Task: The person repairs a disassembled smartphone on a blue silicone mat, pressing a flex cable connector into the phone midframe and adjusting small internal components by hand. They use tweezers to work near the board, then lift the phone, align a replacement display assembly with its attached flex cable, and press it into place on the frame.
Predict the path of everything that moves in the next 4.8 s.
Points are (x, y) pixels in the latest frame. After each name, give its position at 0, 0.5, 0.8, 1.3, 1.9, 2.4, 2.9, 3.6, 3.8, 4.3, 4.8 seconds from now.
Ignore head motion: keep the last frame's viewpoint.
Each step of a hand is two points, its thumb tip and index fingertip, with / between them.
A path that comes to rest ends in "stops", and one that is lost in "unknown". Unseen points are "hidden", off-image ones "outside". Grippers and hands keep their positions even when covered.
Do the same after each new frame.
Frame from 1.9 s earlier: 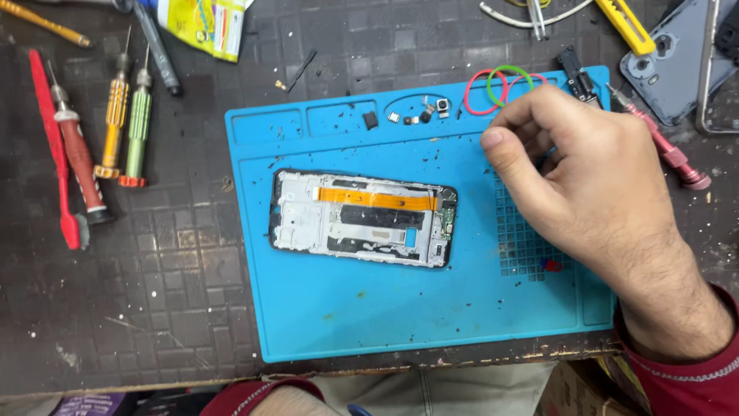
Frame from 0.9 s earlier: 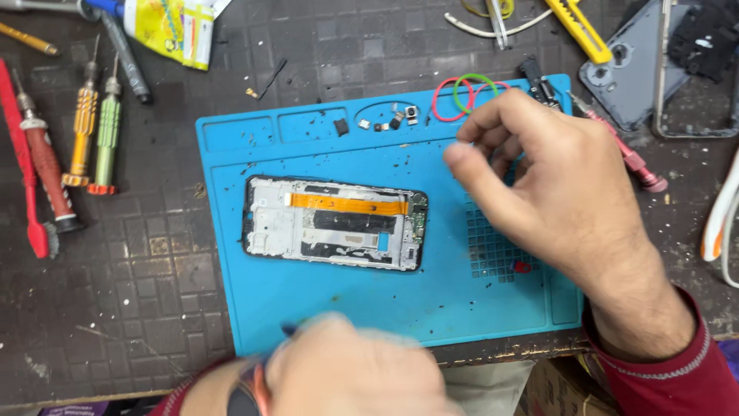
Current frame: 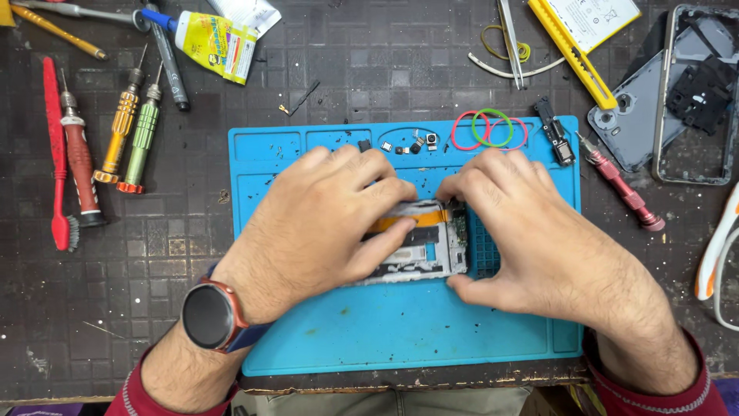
orange flex cable: (398, 221) (419, 227) stops
left hand: (404, 232)/(405, 199) (413, 223)/(406, 206) (416, 227)/(422, 210) (410, 231)/(414, 219) (407, 234)/(408, 220) (407, 235)/(406, 222) (406, 236)/(404, 221) (405, 236)/(408, 224) (405, 236)/(408, 224) (406, 236)/(407, 224) (406, 233)/(401, 221)
right hand: (454, 280)/(444, 191) (451, 290)/(441, 203) (464, 276)/(449, 202) (456, 232)/(458, 202) (475, 262)/(462, 240) (467, 261)/(457, 239) (472, 255)/(461, 237) (472, 262)/(457, 241) (472, 263)/(458, 242) (476, 260)/(466, 238) (474, 246)/(467, 220)

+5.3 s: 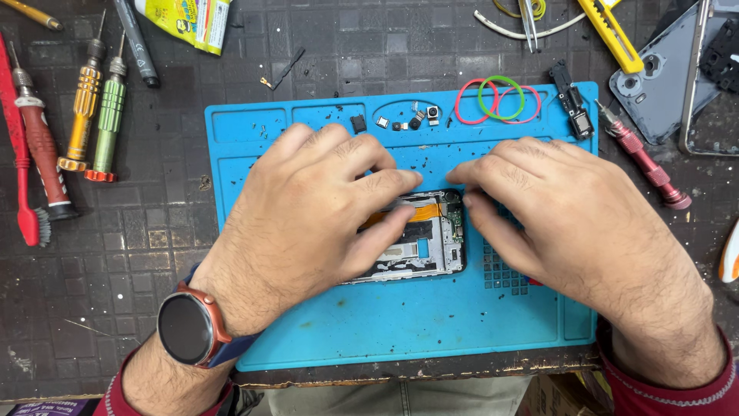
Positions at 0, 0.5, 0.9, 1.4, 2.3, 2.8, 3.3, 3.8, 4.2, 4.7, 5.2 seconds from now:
orange flex cable: (418, 213) (418, 213) (418, 213) (418, 213) (418, 213) (418, 213) (408, 222) (402, 224) stops
thin black antenna wire: (436, 205) (433, 203) (422, 204) (396, 204) (390, 198) (454, 189) (525, 179) (424, 144) (421, 189) (431, 177) (440, 165)
left hand: (402, 216)/(405, 188) (407, 215)/(401, 196) (397, 211)/(375, 198) (371, 239)/(361, 214) (353, 244)/(355, 198) (403, 247)/(395, 207) (414, 240)/(402, 213) (409, 232)/(398, 217) stops
right hand: (471, 210)/(464, 180) (475, 205)/(471, 179) (474, 196)/(473, 175) (437, 211)/(421, 186) (433, 214)/(424, 195) (457, 201)/(455, 184) (461, 188)/(455, 185) (453, 197)/(450, 184) (455, 193)/(445, 180) (467, 185)/(448, 171) (460, 186)/(445, 181)

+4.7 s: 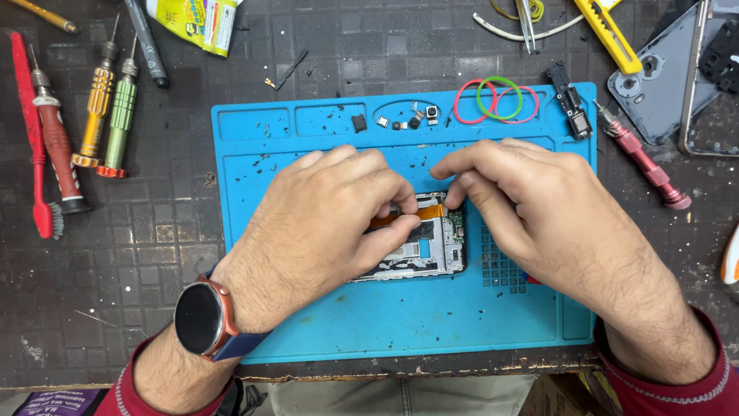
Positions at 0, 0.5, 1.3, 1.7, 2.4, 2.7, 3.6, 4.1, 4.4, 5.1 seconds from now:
orange flex cable: (389, 217) (391, 217) (344, 167) (374, 159) hidden hidden (236, 161) stops
thin black antenna wire: (429, 175) (438, 163) (405, 169) (405, 169) (408, 191) (420, 193) hidden hidden hidden (411, 193)
left hand: (408, 230)/(395, 215) (408, 227)/(398, 212) (361, 176)/(344, 163) (411, 194)/(429, 142) (411, 208)/(402, 180) (398, 205)/(382, 189) (406, 211)/(396, 194) (399, 213)/(396, 190) (398, 213)/(386, 197) (374, 214)/(363, 200)
right hand: (464, 182)/(446, 169) (457, 184)/(443, 179) (459, 193)/(445, 167) (456, 206)/(451, 174) (450, 209)/(452, 183) (451, 211)/(454, 184) (439, 210)/(441, 193) (441, 205)/(445, 188) (450, 192)/(450, 181) (457, 190)/(457, 178)

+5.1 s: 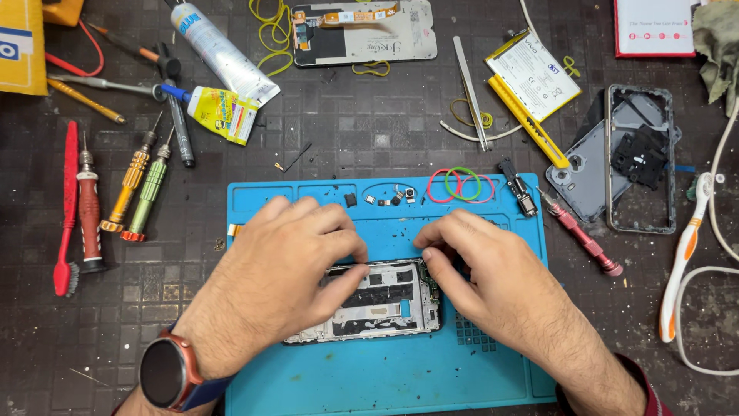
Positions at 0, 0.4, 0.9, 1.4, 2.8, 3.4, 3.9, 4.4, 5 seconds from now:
smartphone midframe: (364, 303) (370, 295) (363, 294) (364, 294) (363, 294) (392, 300) (390, 306) (384, 303) (383, 305)
thin black antenna wire: (390, 259) (396, 260) (371, 250) (370, 247) (369, 252) (398, 260) hidden hidden (417, 263)
left hand: (359, 277)/(350, 265) (373, 269)/(366, 255) (314, 256)/(314, 235) (316, 252)/(304, 241) (318, 253)/(300, 246) (369, 288)/(397, 236) (404, 279)/(399, 260) stops
right hand: (429, 257)/(429, 246) (422, 275)/(429, 254) (421, 275)/(427, 255) (421, 272)/(427, 256) (412, 277)/(417, 259) (419, 271)/(426, 258) (427, 268)/(427, 257) (442, 260)/(435, 252) (448, 284)/(435, 266)

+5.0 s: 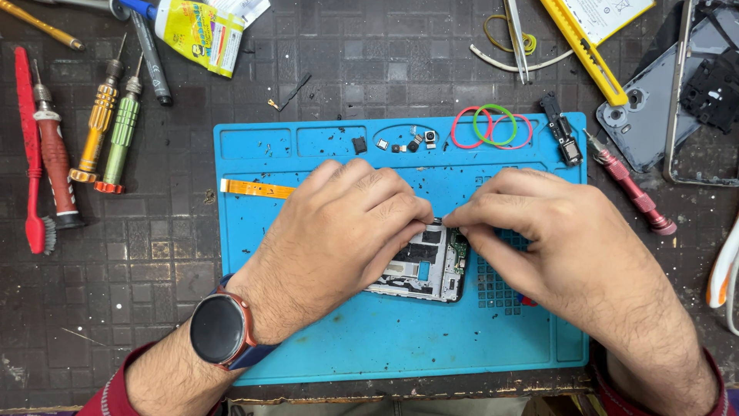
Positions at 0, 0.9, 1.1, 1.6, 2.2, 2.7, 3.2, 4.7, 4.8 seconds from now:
smartphone midframe: (398, 266) (396, 263) (391, 262) (381, 254) stops
orange flex cable: (261, 190) (261, 190) (232, 199) (197, 214) (217, 201) stops
thin black antenna wire: (438, 220) (430, 218) (421, 217) (400, 214) (379, 214) (395, 215) (422, 217) (434, 218) (429, 217)
left hand: (419, 235)/(418, 212) (408, 235)/(409, 217) (403, 236)/(403, 217) (377, 227)/(370, 214) (356, 231)/(356, 213) (364, 239)/(375, 226) (364, 240)/(395, 223) (361, 238)/(410, 229) (360, 235)/(416, 229)
right hand: (473, 243)/(459, 223) (467, 248)/(447, 225) (458, 249)/(436, 226) (463, 247)/(434, 223) (454, 244)/(410, 217) (457, 248)/(409, 223) (481, 243)/(451, 228) (470, 232)/(459, 212) (457, 239)/(448, 216)

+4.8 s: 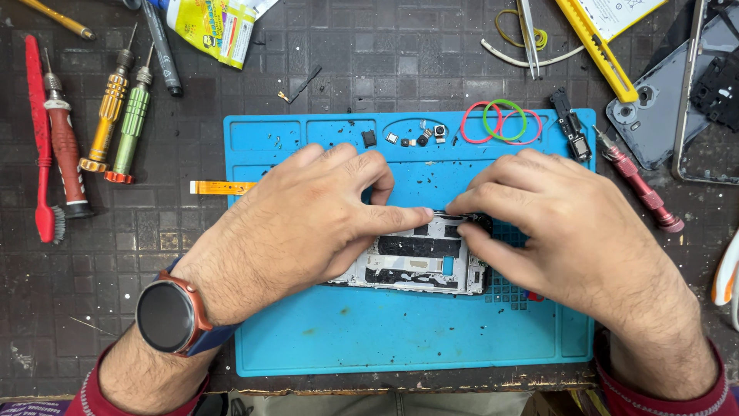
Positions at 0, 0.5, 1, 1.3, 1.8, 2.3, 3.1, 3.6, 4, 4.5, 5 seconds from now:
thin black antenna wire: (440, 211) (458, 215) (458, 213) (455, 213) hidden hidden hidden hidden hidden hidden hidden
metal tweezers: (528, 32) (528, 32) (528, 32) (528, 32) (528, 32) (528, 13) (622, 35) (554, 132) (548, 154) (543, 156) (542, 156)
left hand: (371, 229)/(427, 223) (376, 232)/(440, 219) (382, 230)/(447, 217) (374, 239)/(435, 216) (384, 237)/(447, 217) (384, 246)/(447, 218) (383, 319)/(442, 219) (390, 319)/(449, 217) stops
right hand: (468, 234)/(459, 211) (515, 212)/(501, 206) (505, 225)/(483, 215) (507, 235)/(480, 220) (501, 214)/(483, 211) (554, 50)/(550, 29) (640, 70)/(615, 50) (512, 158)/(517, 149) (502, 186)/(501, 175) (498, 187)/(495, 176) (498, 190)/(497, 181)

